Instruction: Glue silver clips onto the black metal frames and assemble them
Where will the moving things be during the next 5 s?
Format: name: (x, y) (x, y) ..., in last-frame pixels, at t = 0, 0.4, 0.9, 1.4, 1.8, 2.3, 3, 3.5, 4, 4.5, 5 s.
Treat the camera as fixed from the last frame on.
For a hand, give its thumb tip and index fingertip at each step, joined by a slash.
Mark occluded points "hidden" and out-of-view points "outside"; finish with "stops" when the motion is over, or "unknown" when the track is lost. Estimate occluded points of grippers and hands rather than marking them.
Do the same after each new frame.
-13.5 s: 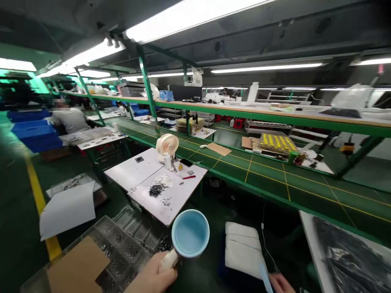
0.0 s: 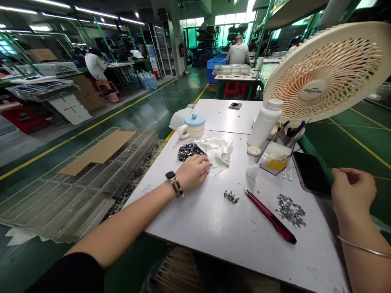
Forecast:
white wiping cloth: (215, 155) (220, 145) (202, 129) (194, 188) (201, 178) (199, 134) (210, 143) stops
red and black utility knife: (271, 217) (271, 217) (271, 217) (271, 217) (271, 217) (271, 217) (271, 217) (279, 222) (264, 217) stops
left hand: (209, 172)/(212, 168) (217, 129)/(214, 132) (181, 113)/(186, 118) (216, 236)/(215, 205) (208, 206)/(216, 195) (196, 112)/(200, 106) (225, 114)/(222, 114) (270, 206)/(275, 191) (223, 212)/(228, 190) (187, 186)/(190, 177) (183, 188)/(188, 178)
right hand: (333, 172)/(336, 170) (328, 170)/(332, 168) (327, 170)/(336, 167) (321, 172)/(327, 169) (315, 172)/(321, 170) (314, 172)/(321, 170) (315, 171)/(321, 168) (316, 170)/(321, 166) (310, 171)/(316, 168) (309, 173)/(314, 170) (317, 171)/(322, 169)

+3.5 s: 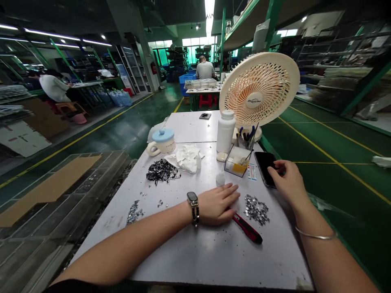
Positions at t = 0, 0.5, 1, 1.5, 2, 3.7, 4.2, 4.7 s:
white wiping cloth: (177, 158) (177, 158) (177, 158) (177, 158) (177, 158) (184, 154) (153, 117) (179, 211)
red and black utility knife: (245, 227) (230, 226) stops
left hand: (236, 212)/(239, 195) (192, 231)/(198, 205) (154, 210)/(159, 199) (150, 214)/(157, 200) (151, 212)/(154, 210) (184, 140)/(182, 138) (136, 108)/(138, 108) (184, 232)/(184, 211)
right hand: (270, 168)/(274, 164) (266, 170)/(271, 166) (266, 171)/(271, 168) (271, 169)/(275, 166) (230, 227)/(222, 219) unknown

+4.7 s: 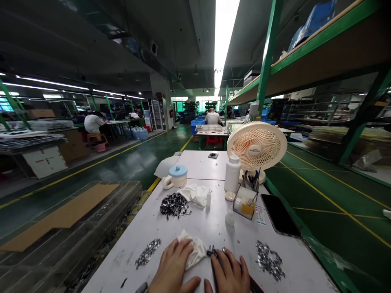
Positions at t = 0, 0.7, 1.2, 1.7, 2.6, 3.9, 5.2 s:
white wiping cloth: (192, 248) (192, 251) (195, 272) outside (191, 235) (201, 194) (204, 182)
left hand: (197, 275)/(197, 250) outside/(194, 252) outside/(195, 268) outside (187, 250)/(194, 240) (198, 195)/(197, 191) (187, 213)/(188, 214)
right hand: (207, 273)/(211, 257) (212, 277)/(213, 258) (213, 278)/(214, 260) (213, 279)/(213, 261) (213, 280)/(214, 261) (214, 275)/(213, 262) (219, 272)/(217, 257)

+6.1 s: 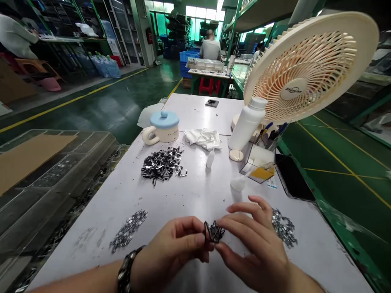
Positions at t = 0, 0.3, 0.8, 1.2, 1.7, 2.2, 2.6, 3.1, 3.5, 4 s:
small white glue squeeze bottle: (238, 185) (238, 185) (238, 185) (238, 183) (205, 189) (223, 183) (246, 198) (247, 208) (245, 210) (245, 212)
small black metal frame: (209, 234) (213, 236) (211, 235) (214, 240) (218, 256) (205, 219) (205, 222) (206, 228) stops
left hand: (208, 237)/(210, 235) (207, 249)/(210, 230) (205, 241)/(206, 227) (207, 249)/(206, 234) (210, 262)/(212, 245) (201, 225)/(198, 213) (203, 227)/(202, 216) (204, 234)/(205, 224) stops
right hand: (221, 235)/(221, 225) (226, 236)/(222, 226) (231, 230)/(231, 214) (244, 182)/(247, 182) (216, 193)/(217, 184) (218, 184)/(227, 185) (238, 193)/(243, 202) (236, 203)/(245, 210) (233, 206)/(242, 212) (232, 208)/(243, 215)

